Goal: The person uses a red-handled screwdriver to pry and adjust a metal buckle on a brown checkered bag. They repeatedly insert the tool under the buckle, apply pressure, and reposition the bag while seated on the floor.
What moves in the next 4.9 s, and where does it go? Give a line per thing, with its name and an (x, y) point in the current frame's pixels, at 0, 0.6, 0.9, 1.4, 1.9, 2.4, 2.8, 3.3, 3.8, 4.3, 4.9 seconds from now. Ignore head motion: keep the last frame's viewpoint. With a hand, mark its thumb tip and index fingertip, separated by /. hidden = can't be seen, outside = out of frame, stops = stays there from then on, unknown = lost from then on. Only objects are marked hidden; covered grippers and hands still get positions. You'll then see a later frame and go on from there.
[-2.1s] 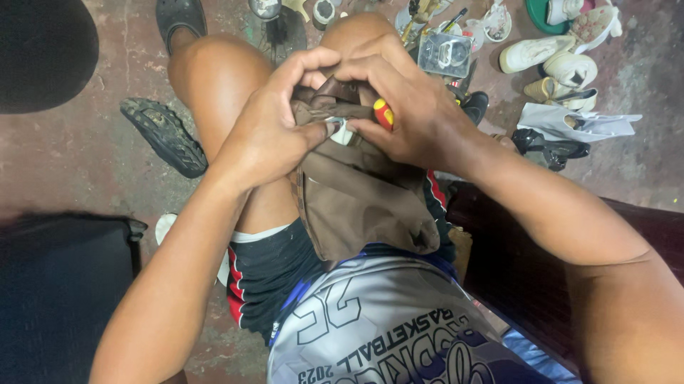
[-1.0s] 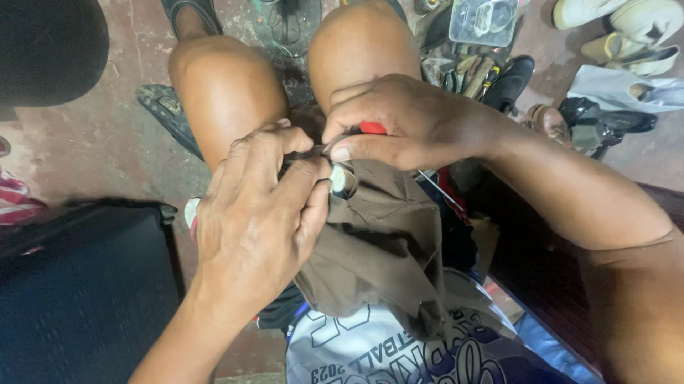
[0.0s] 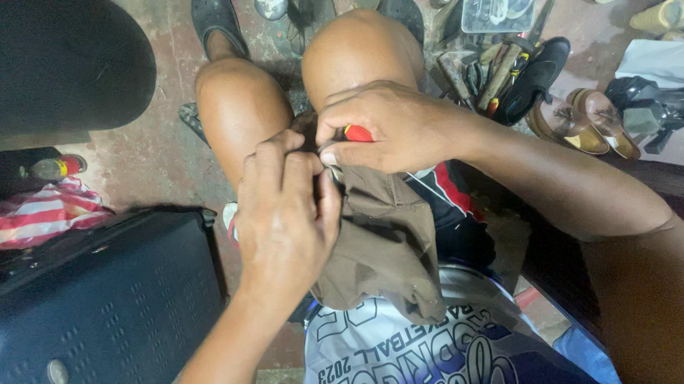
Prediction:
brown checkered bag: (374, 229) (340, 227) (341, 225) (341, 228) (342, 228) (339, 227) (339, 228) (345, 227) stops
red-handled screwdriver: (363, 135) (411, 190) (374, 179) (354, 187) (349, 183) (318, 188) (347, 214) (333, 198) (321, 198) (322, 221) (342, 213)
left hand: (326, 174)/(315, 157) (308, 174)/(299, 131) (309, 169)/(306, 132) (311, 165)/(304, 129) (311, 166)/(305, 129) (316, 177)/(306, 129) (320, 174)/(305, 129) (321, 170)/(310, 128) stops
right hand: (329, 162)/(331, 149) (417, 182)/(429, 143) (378, 190)/(390, 188) (365, 193)/(365, 197) (359, 190)/(352, 189) (341, 210)/(300, 192) (351, 221)/(342, 205) (346, 233)/(331, 189) (340, 217)/(317, 189) (337, 227)/(307, 211) (356, 220)/(323, 195)

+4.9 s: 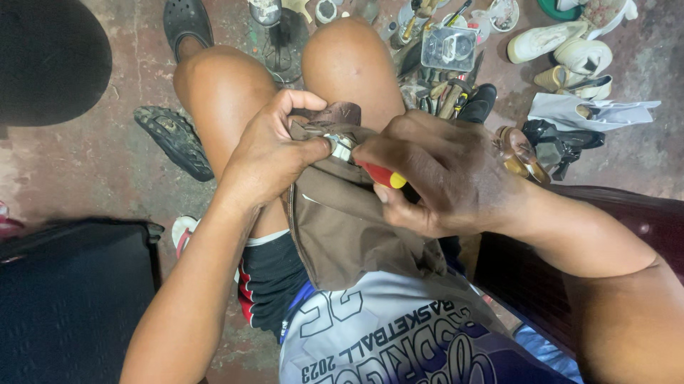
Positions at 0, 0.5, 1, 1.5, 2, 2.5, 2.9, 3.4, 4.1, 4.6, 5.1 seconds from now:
red-handled screwdriver: (374, 171) (391, 151) (389, 146) (387, 142) (386, 138) (415, 163) hidden hidden hidden hidden hidden
right hand: (381, 183)/(365, 147) (378, 167)/(355, 148) (381, 182)/(369, 149) (370, 165)/(365, 134) (385, 136)/(380, 116) (388, 154)/(393, 155) (353, 148)/(362, 144) (345, 146)/(352, 139) (346, 152)/(353, 140) (353, 155)/(357, 142) (354, 154)/(353, 139)

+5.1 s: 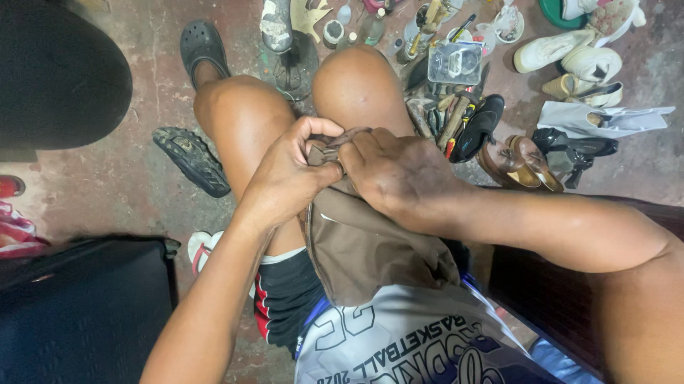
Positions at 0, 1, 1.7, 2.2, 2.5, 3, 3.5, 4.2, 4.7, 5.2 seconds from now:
brown checkered bag: (366, 229) (352, 165) (330, 156) (336, 110) stops
red-handled screwdriver: hidden (464, 132) (437, 103) (443, 108) (447, 111) (445, 112) (433, 128) (352, 161) (338, 174) (340, 171)
small white piece of tape: (268, 7) (268, 7) (268, 7) (268, 7) (281, 3) outside (414, 53) (315, 152) (287, 166) (282, 160)
left hand: (342, 172)/(342, 135) (319, 163)/(319, 120) (303, 148)/(305, 123) (268, 24)/(269, 22) (274, 21)/(270, 18) (316, 24)/(313, 19) (366, 86)/(374, 79) (326, 175)/(323, 169) (295, 174)/(290, 177) (293, 172)/(273, 156)
right hand: (361, 176)/(361, 162) (423, 99)/(419, 101) (403, 72)/(402, 75) (410, 80)/(407, 81) (415, 87)/(414, 89) (414, 79)/(414, 81) (407, 81)/(405, 85) (325, 145)/(325, 139) (310, 151)/(309, 147) (313, 156)/(313, 151)

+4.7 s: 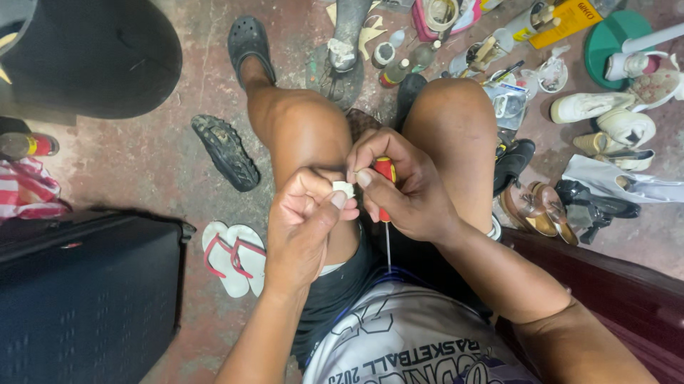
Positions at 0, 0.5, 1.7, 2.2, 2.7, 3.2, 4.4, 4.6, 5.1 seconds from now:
red-handled screwdriver: (385, 203) (388, 201) (363, 196) (357, 197) (364, 197) (365, 199) (374, 204) stops
small white piece of tape: (343, 189) (341, 183) (322, 190) (319, 193) (316, 191) (317, 186) (334, 182) (336, 185) (324, 186)
left hand: (340, 194)/(335, 195) (338, 191)/(321, 171) (319, 197)/(307, 175) (319, 199)/(300, 178) (317, 182)/(301, 167) (308, 171)/(291, 156) (333, 197)/(320, 167) (332, 192)/(323, 179) (318, 186)/(321, 183)
right hand: (362, 175)/(361, 171) (364, 180)/(365, 176) (335, 188)/(336, 182) (330, 188)/(335, 179) (337, 185)/(339, 181) (336, 195)/(341, 186) (348, 180)/(347, 173) (346, 179)/(345, 178) (352, 176)/(350, 172)

